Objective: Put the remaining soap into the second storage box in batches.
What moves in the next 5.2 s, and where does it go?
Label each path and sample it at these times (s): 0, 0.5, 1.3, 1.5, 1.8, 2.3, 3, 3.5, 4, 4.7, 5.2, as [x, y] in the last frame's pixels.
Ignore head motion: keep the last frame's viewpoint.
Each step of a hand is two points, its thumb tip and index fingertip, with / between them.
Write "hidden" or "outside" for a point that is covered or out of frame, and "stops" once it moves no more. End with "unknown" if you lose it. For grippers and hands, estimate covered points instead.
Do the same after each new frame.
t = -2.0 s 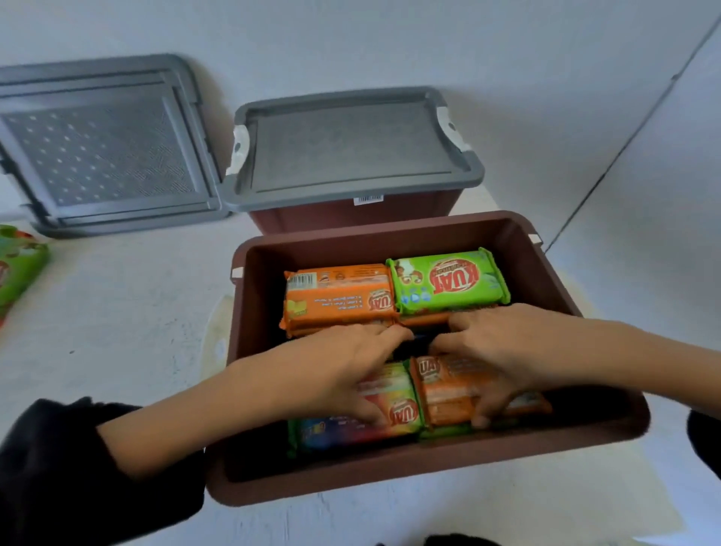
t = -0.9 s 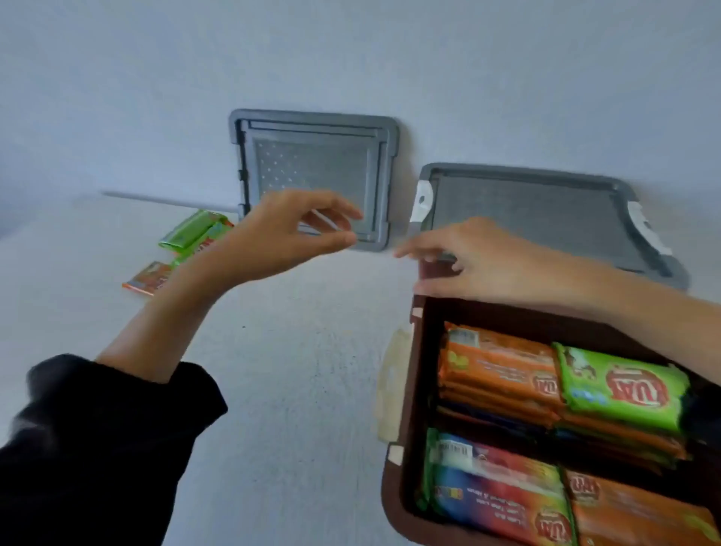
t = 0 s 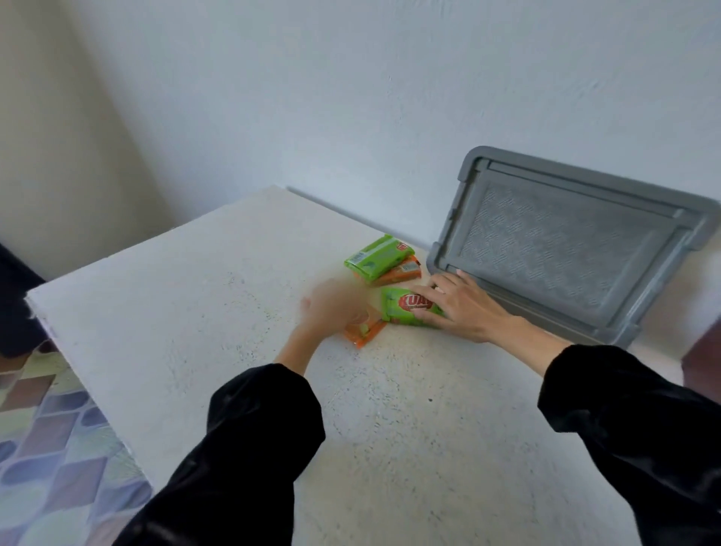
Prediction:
orange soap packet: [358, 325] [349, 336] outside outside outside outside outside stops
green soap packet: [411, 305] [413, 309] outside outside outside outside outside stops
green soap packet: [377, 257] [377, 257] [377, 257] [377, 257] [377, 257] [377, 257] [377, 257] [377, 257] [384, 256] [318, 271] [430, 244]
orange soap packet: [398, 271] [398, 271] [398, 271] [398, 271] [398, 271] [398, 271] [398, 271] [398, 271] [392, 276] [384, 280] [568, 271]
left hand: [358, 287]/[357, 284] [356, 361]/[365, 311] outside unknown
right hand: [415, 310]/[410, 289] [407, 330]/[397, 288] outside outside outside unknown

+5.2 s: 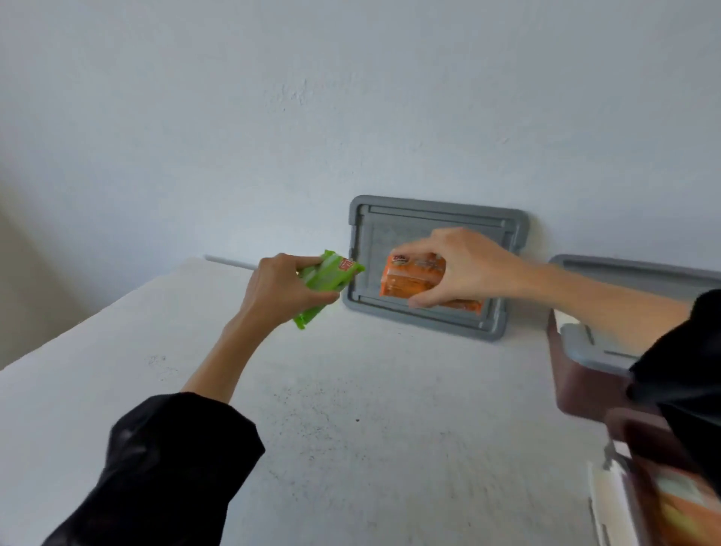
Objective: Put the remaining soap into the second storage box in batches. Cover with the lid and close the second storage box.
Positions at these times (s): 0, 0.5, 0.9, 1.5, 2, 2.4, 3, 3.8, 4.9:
green soap packet: [324, 284] [682, 504] outside outside outside outside outside outside hidden
orange soap packet: [426, 283] outside outside outside outside outside outside outside hidden
gray patterned box lid: [434, 266] [434, 266] [434, 266] [434, 266] [434, 266] [434, 266] [433, 232] outside outside
left hand: [340, 293]/[323, 254] outside outside outside [485, 284]/[490, 236] [381, 272]/[353, 226] [393, 256]/[350, 191] outside/[656, 401] outside/[685, 467]
right hand: [402, 302]/[385, 249] outside outside outside [543, 334]/[530, 262] [456, 282]/[487, 229] [499, 276]/[522, 203] outside outside

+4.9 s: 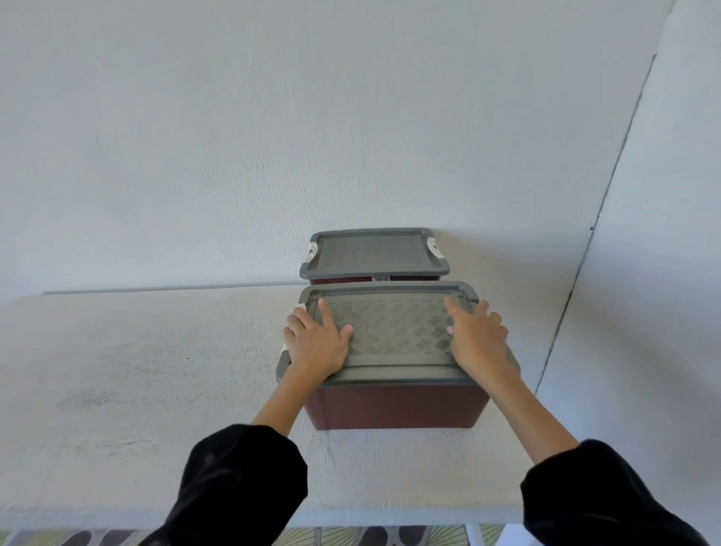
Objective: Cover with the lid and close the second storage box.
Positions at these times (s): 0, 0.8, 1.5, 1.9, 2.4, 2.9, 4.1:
gray patterned box lid: [394, 332] [393, 333] [375, 339] [259, 350] [189, 353] [163, 358] [228, 261]
brown storage box: [394, 392] [395, 392] [386, 401] [291, 414] [254, 411] [249, 411] [276, 318]
left hand: [345, 322]/[316, 296] [315, 313]/[319, 287] [293, 323]/[299, 303] [176, 339]/[190, 320] [131, 338]/[136, 317] [150, 363]/[165, 336] [218, 263]/[218, 248]
right hand: [458, 326]/[449, 292] [460, 305]/[466, 289] [425, 320]/[447, 291] [320, 326]/[347, 296] [211, 339]/[233, 315] [156, 355]/[190, 340] [232, 259]/[244, 247]

